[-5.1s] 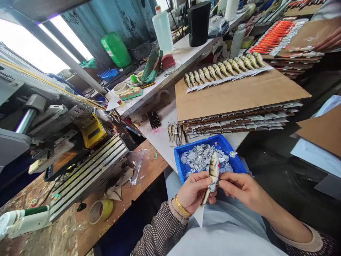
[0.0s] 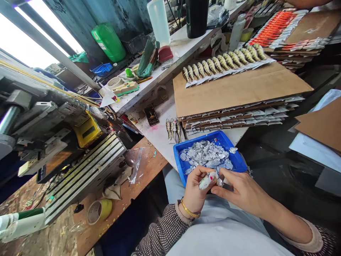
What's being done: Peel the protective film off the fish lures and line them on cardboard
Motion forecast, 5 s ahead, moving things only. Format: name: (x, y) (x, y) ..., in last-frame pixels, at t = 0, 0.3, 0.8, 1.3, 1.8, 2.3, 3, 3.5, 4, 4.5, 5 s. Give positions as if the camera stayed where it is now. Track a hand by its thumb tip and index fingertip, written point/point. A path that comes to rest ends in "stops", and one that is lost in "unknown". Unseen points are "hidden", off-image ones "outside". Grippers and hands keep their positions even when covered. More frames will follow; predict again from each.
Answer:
striped fish lure: (212, 178) (211, 178) (209, 174) (205, 167) (206, 162) (203, 152) (180, 83) (179, 77) stops
small blade tool with pale handle: hidden hidden hidden (228, 180) (223, 179) (256, 156) (239, 152) (240, 152) (241, 153) (242, 153) (252, 170)
left hand: (217, 179)/(213, 175) (216, 180)/(212, 175) (213, 177)/(210, 175) (208, 169)/(206, 168) (209, 164)/(206, 164) (202, 149)/(200, 149) (183, 77)/(182, 82) (181, 73)/(178, 75) (177, 75)/(176, 75) (169, 130)/(165, 130) (170, 129)/(167, 129)
right hand: (211, 187)/(228, 189) (210, 188)/(225, 189) (211, 190)/(225, 190) (215, 182)/(225, 180) (222, 173)/(217, 178) (241, 155)/(243, 156) (235, 151)/(230, 148) unknown

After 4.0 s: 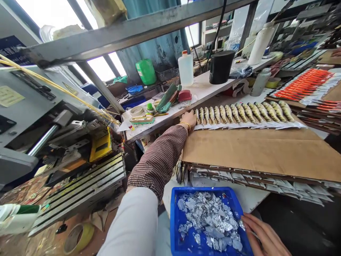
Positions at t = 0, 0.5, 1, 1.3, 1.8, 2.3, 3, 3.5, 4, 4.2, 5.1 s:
striped fish lure: (174, 164) (174, 164) (173, 164) (168, 167) outside outside outside outside outside stops
small blade tool with pale handle: (257, 240) (259, 242) outside outside outside outside outside outside hidden hidden hidden
left hand: (195, 115)/(194, 113) (176, 164)/(172, 161) (177, 163)/(174, 161) (174, 160)/(173, 161) (191, 235)/(201, 226) outside outside outside outside outside outside
right hand: (248, 232)/(242, 222) (248, 237)/(245, 227) outside outside outside outside outside outside outside outside outside

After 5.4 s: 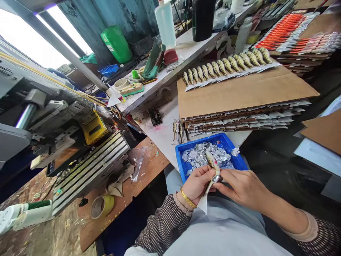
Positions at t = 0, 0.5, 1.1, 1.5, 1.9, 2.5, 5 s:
striped fish lure: (215, 170) (213, 170) (208, 167) (209, 171) (209, 170) (207, 168) (180, 75)
left hand: (218, 171)/(220, 174) (215, 169)/(219, 172) (212, 169)/(212, 165) (213, 173)/(211, 169) (214, 173)/(213, 170) (210, 170)/(210, 167) (175, 82)/(176, 86)
right hand: (217, 184)/(223, 183) (215, 183)/(224, 187) (213, 180)/(223, 185) (209, 181)/(226, 186) (210, 184)/(226, 188) (213, 186)/(225, 185) (236, 155)/(231, 151)

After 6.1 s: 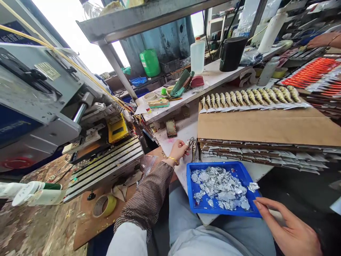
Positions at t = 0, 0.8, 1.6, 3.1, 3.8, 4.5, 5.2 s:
striped fish lure: (189, 144) (232, 202) (228, 201) (228, 200) (226, 198) (228, 200) (224, 197)
small blade tool with pale handle: (274, 214) (253, 201) (252, 216) hidden hidden hidden (250, 222)
left hand: (190, 145)/(186, 145) (235, 214)/(232, 211) (229, 205)/(230, 207) (233, 203)/(232, 204) (232, 203)/(226, 200) (234, 206)/(229, 203) (228, 202)/(222, 199)
right hand: (258, 206)/(257, 203) (240, 197)/(239, 183) (237, 208)/(237, 218) (229, 218)/(237, 224) (226, 211)/(237, 220) (225, 218)/(242, 227) (235, 214)/(240, 209)

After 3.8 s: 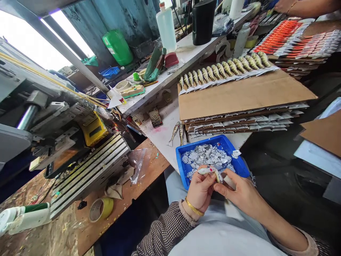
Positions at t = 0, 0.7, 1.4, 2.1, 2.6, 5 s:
striped fish lure: (213, 171) (214, 173) (209, 171) (209, 173) (206, 166) (294, 76)
small blade tool with pale handle: hidden hidden (233, 186) (228, 196) (235, 186) (302, 169)
left hand: (216, 174)/(212, 173) (218, 176)/(215, 175) (213, 174)/(208, 173) (212, 174)/(208, 174) (209, 169)/(206, 166) (293, 71)/(289, 67)
right hand: (213, 183)/(224, 187) (213, 189)/(228, 192) (220, 183)/(224, 178) (229, 188)/(220, 193) (227, 181)/(227, 187) (286, 163)/(282, 163)

